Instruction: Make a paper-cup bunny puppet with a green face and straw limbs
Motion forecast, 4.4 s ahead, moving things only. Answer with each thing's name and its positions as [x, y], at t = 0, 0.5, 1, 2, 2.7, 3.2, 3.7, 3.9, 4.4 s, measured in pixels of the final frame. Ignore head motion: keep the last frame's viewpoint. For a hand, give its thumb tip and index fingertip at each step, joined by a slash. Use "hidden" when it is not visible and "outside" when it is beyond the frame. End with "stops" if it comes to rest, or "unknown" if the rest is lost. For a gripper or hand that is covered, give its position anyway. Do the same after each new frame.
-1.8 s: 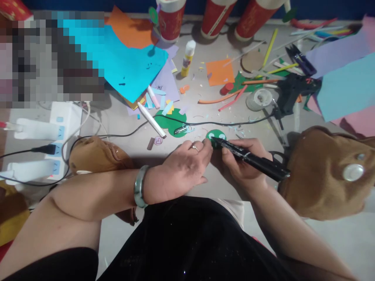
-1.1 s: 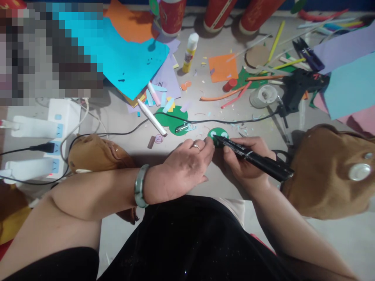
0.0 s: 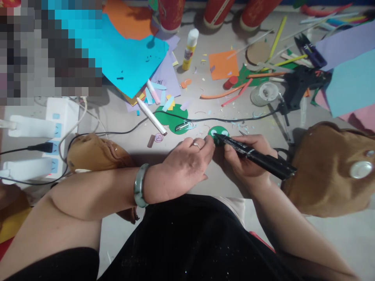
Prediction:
black marker pen: [257, 157] [258, 157] [257, 156] [271, 158] [276, 155] stops
right hand: [222, 144]/[229, 139] [221, 145]/[229, 141] [221, 145]/[229, 140] [233, 143]/[240, 140] [238, 141]/[244, 141] stops

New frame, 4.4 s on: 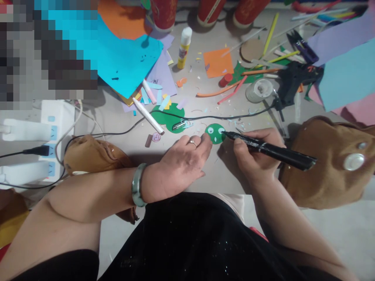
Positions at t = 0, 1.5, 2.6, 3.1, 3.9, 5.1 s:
black marker pen: [270, 150] [276, 151] [281, 149] [258, 153] [253, 153] [271, 150]
right hand: [233, 138]/[240, 139] [238, 139]/[244, 138] [239, 137]/[250, 136] [223, 142]/[231, 137] [219, 142]/[227, 137] unknown

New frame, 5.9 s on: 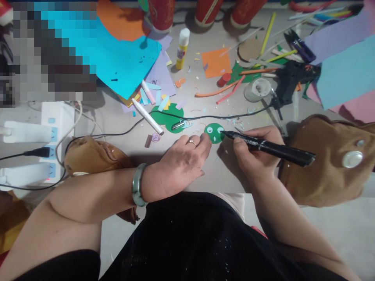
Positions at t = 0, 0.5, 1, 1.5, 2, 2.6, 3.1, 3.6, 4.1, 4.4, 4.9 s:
black marker pen: [269, 148] [273, 148] [267, 148] [291, 152] [296, 124] [300, 98] [304, 96] [328, 103] stops
left hand: [201, 165]/[208, 140] [200, 165]/[208, 140] [200, 165]/[207, 139] [200, 165]/[208, 141] [206, 159]/[197, 146] [210, 157]/[201, 152] [210, 171]/[202, 164] [141, 101]/[147, 94] [159, 103]/[161, 96] [158, 103]/[163, 95] [159, 101]/[166, 94]
right hand: [233, 137]/[241, 137] [236, 136]/[245, 138] [234, 138]/[242, 138] [248, 136]/[237, 127] unknown

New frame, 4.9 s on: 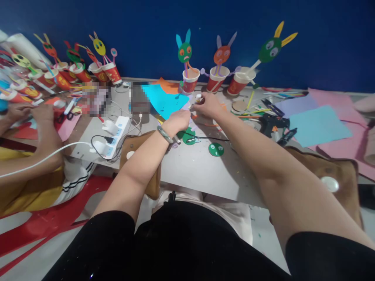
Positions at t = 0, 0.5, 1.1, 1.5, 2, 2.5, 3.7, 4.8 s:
yellow glue stick: [197, 101] [220, 115] [229, 122] [243, 119] [236, 125] stops
bright blue paper sheet: [165, 101] [165, 101] [165, 101] [169, 98] [170, 98] [173, 97] [174, 98] [176, 98]
left hand: [182, 125]/[187, 123] [184, 116]/[188, 117] [191, 117]/[192, 119] [181, 120]/[184, 122] [178, 121]/[180, 124] [173, 120]/[176, 122] [171, 119]/[174, 119] [180, 117]/[185, 117]
right hand: [192, 108]/[193, 102] [211, 110]/[216, 116] [222, 119]/[222, 122] [233, 117]/[228, 122] [229, 125]/[231, 126] [229, 126]/[229, 128] stops

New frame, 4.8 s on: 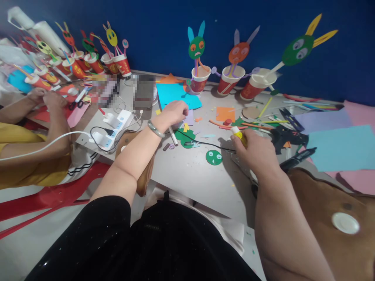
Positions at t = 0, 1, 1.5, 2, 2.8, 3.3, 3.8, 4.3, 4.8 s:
yellow glue stick: [240, 136] [212, 145] [218, 144] [216, 147] [220, 145] [230, 141] [222, 144] [217, 145] [219, 150]
left hand: [183, 117]/[188, 118] [195, 130]/[197, 129] [176, 118]/[180, 119] [177, 124]/[180, 118] [175, 122]/[179, 119] [176, 122]/[181, 121] [206, 130]/[209, 128] [209, 125]/[211, 129] [206, 132]/[210, 137]
right hand: [234, 136]/[237, 134] [211, 148]/[206, 138] [218, 147]/[213, 142] [215, 149]/[208, 141] [219, 148]/[212, 142] [229, 144]/[224, 140] [221, 146]/[216, 142] [218, 148]/[210, 140] [217, 152]/[210, 149]

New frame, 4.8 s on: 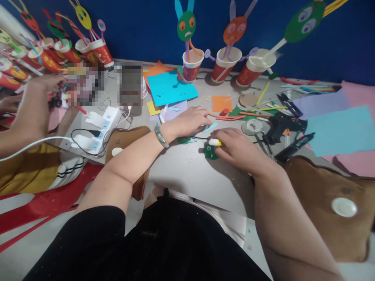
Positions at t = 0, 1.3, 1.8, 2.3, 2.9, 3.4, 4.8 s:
yellow glue stick: [217, 143] [216, 142] [222, 141] [226, 134] [229, 128] [227, 129] [224, 125]
left hand: [202, 125]/[207, 129] [195, 126]/[195, 134] [205, 129]/[209, 131] [202, 124]/[211, 125] [193, 127]/[212, 124] [196, 124]/[211, 123] [201, 131]/[212, 122]
right hand: [215, 145]/[207, 143] [216, 144]/[206, 140] [220, 143]/[212, 139] [223, 137]/[217, 133] [224, 130]/[226, 122] [219, 130]/[223, 127] [216, 127]/[223, 123]

